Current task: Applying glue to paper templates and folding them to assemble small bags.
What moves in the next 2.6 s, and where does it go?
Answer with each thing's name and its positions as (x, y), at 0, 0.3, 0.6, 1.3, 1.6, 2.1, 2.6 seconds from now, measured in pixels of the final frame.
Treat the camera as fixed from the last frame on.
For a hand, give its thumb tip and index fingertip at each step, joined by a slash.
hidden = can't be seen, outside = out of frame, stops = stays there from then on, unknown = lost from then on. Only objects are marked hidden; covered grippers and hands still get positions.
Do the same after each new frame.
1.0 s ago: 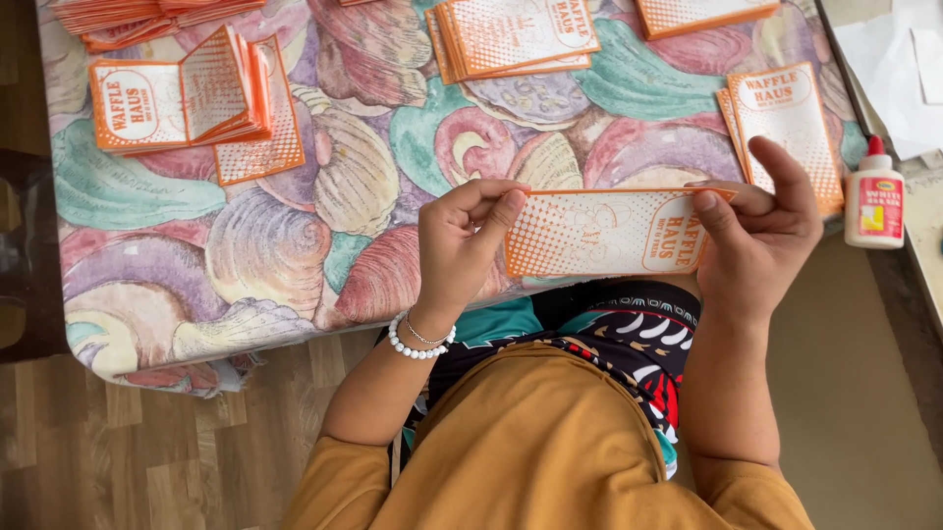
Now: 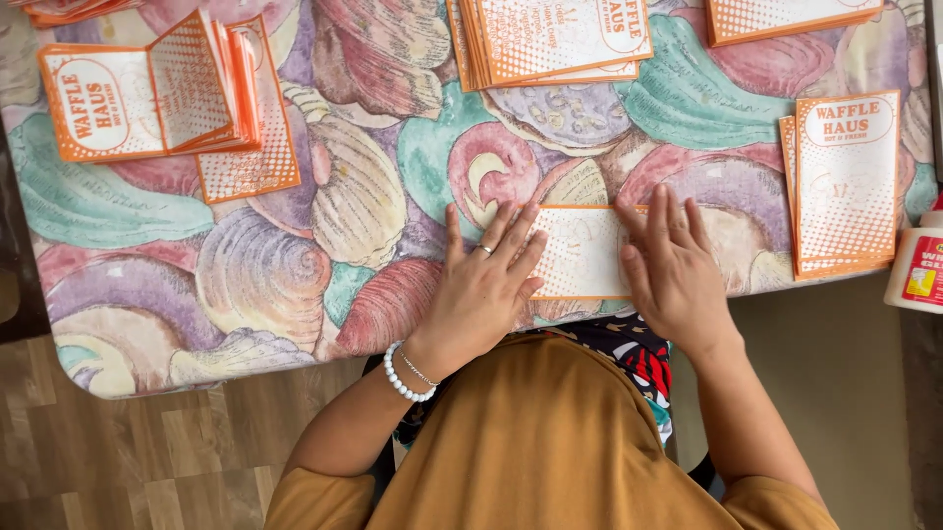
orange and white Waffle Haus paper bag: (582, 252) (586, 250) (634, 273) (857, 150) (865, 148) hidden hidden
stack of folded Waffle Haus paper bags: (843, 184) (843, 184) (843, 184) (843, 184) (852, 187) (885, 111) (902, 124)
left hand: (546, 280)/(544, 238) (546, 278)/(548, 237) (597, 323)/(578, 281) (875, 179)/(836, 153) (849, 177)/(827, 133) (823, 148)/(837, 109) (824, 137)/(816, 134)
right hand: (624, 250)/(629, 194) (700, 256)/(729, 199) (682, 327)/(741, 279) (862, 168)/outside (872, 170)/outside (834, 163)/(919, 97) (849, 170)/outside

